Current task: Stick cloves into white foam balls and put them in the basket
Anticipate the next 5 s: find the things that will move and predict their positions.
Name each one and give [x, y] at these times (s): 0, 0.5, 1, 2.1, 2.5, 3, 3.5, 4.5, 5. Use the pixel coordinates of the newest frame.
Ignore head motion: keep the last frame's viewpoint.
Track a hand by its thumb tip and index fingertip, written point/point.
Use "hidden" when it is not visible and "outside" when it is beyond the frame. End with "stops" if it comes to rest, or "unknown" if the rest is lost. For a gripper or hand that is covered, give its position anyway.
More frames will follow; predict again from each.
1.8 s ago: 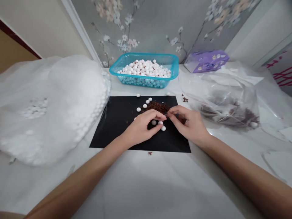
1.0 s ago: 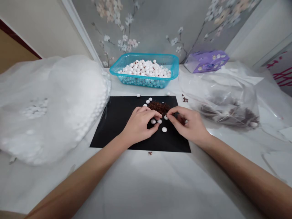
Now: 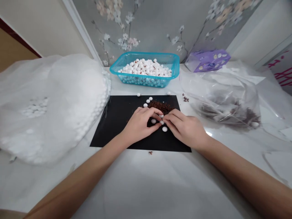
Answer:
white foam ball: [139, 109] [139, 109] [139, 109] [139, 109] [137, 111] [145, 107] [162, 121] stops
left hand: [161, 123]/[162, 117] [162, 123]/[161, 117] [163, 124]/[162, 117] [144, 110]/[145, 106] [139, 112]/[141, 107] [145, 109]/[147, 104] [162, 124]/[164, 115] stops
right hand: [167, 120]/[165, 120] [168, 123]/[163, 123] [170, 127]/[161, 126] [175, 112]/[173, 112] [175, 110]/[175, 107] [175, 110]/[176, 107] [171, 117]/[172, 111] [166, 122]/[170, 120] [169, 127]/[167, 122]

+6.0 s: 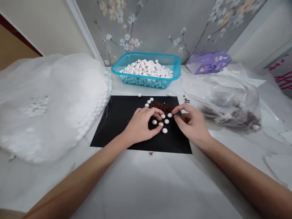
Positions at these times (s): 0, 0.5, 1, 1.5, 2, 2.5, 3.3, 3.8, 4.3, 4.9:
white foam ball: [147, 105] [148, 106] [151, 107] [169, 132] [162, 125] [163, 126] [162, 125] [162, 125] [162, 125] [156, 118]
left hand: [160, 126]/[163, 117] [146, 110]/[151, 105] [151, 109]/[151, 105] [169, 133]/[169, 133] [162, 127]/[166, 118] [163, 127]/[166, 119] [163, 127]/[164, 121] [163, 127]/[165, 121] [161, 126]/[164, 121] [153, 119]/[156, 117]
right hand: [176, 117]/[175, 115] [178, 115]/[173, 110] [175, 114]/[172, 112] [175, 113]/[173, 114] [167, 120]/[171, 116] [165, 124]/[171, 121] [163, 124]/[172, 122] [162, 124]/[172, 123] [162, 123]/[173, 123] [170, 110]/[178, 114]

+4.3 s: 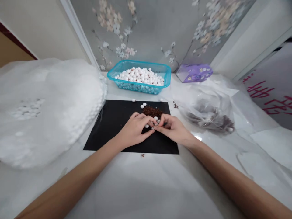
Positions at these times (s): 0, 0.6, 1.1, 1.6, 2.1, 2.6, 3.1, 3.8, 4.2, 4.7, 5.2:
white foam ball: [153, 128] [148, 123] [143, 127] stops
white foam ball: [142, 106] [142, 106] [142, 106] [142, 106] [142, 106] [129, 117] [119, 116] [123, 117] [126, 119] stops
left hand: [153, 130]/[155, 125] [145, 124]/[148, 122] [123, 106]/[127, 107] [116, 115]/[119, 115] [122, 123]/[123, 125] [120, 120]/[123, 118] [118, 117]/[122, 114] [118, 118]/[123, 116] [123, 126]/[130, 122] stops
right hand: [153, 127]/[163, 127] [161, 115]/[168, 118] [167, 120]/[165, 117] [167, 122]/[168, 120] [148, 111]/[147, 111] [131, 115]/[130, 116] [119, 123]/[111, 120] [129, 113]/[127, 114] [131, 114]/[130, 116] [128, 117]/[127, 118] [128, 118]/[126, 119]

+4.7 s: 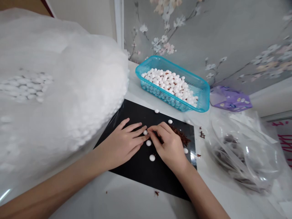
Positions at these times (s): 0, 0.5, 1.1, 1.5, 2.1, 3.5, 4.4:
white foam ball: [170, 122] [170, 122] [170, 122] [170, 122] [170, 122] [147, 124] [147, 124]
right hand: [151, 132]/[148, 132] [152, 133]/[146, 133] [155, 142]/[145, 136] [156, 145]/[146, 140] [172, 121]/[170, 117] [164, 134]/[157, 133] [159, 135]/[156, 132]

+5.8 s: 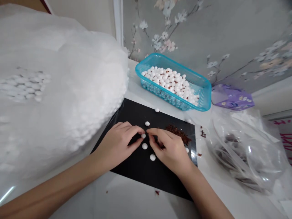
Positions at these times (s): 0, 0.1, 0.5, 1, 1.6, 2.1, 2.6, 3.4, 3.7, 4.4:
right hand: [154, 137]/[146, 134] [153, 137]/[144, 134] [152, 138]/[143, 129] [151, 140]/[142, 132] [152, 140]/[141, 134] [150, 142]/[142, 137] [152, 148]/[142, 138] [156, 146]/[145, 138] [172, 137]/[160, 131] [190, 144]/[181, 142]

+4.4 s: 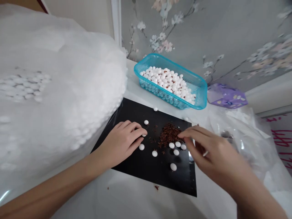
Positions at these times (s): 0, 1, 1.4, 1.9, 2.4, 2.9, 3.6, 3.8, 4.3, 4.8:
white foam ball: [146, 122] [146, 122] [146, 122] [147, 120] [146, 139] [144, 141] [143, 141] [144, 140] [133, 127] [134, 127]
white foam ball: [141, 147] [141, 147] [141, 147] [141, 147] [144, 145] [150, 149] [171, 150] stops
white foam ball: hidden [213, 182] [214, 180] [182, 156] [177, 146] [172, 137] [201, 73] hidden hidden hidden
left hand: [141, 137]/[145, 136] [140, 135]/[142, 136] [145, 136]/[146, 129] [147, 131]/[151, 115] [151, 146]/[150, 139] [147, 141]/[145, 144] [147, 141]/[144, 144] [148, 141]/[144, 143] [148, 125]/[141, 131] [145, 118]/[140, 127]
right hand: [187, 141]/[178, 139] [223, 178]/[226, 172] [214, 187]/[214, 180] [185, 162]/[184, 157] [177, 151]/[178, 147] [177, 146]/[168, 138] [198, 77]/[199, 75] [191, 86]/[194, 77] [213, 89]/[212, 90] [186, 116]/[183, 116]

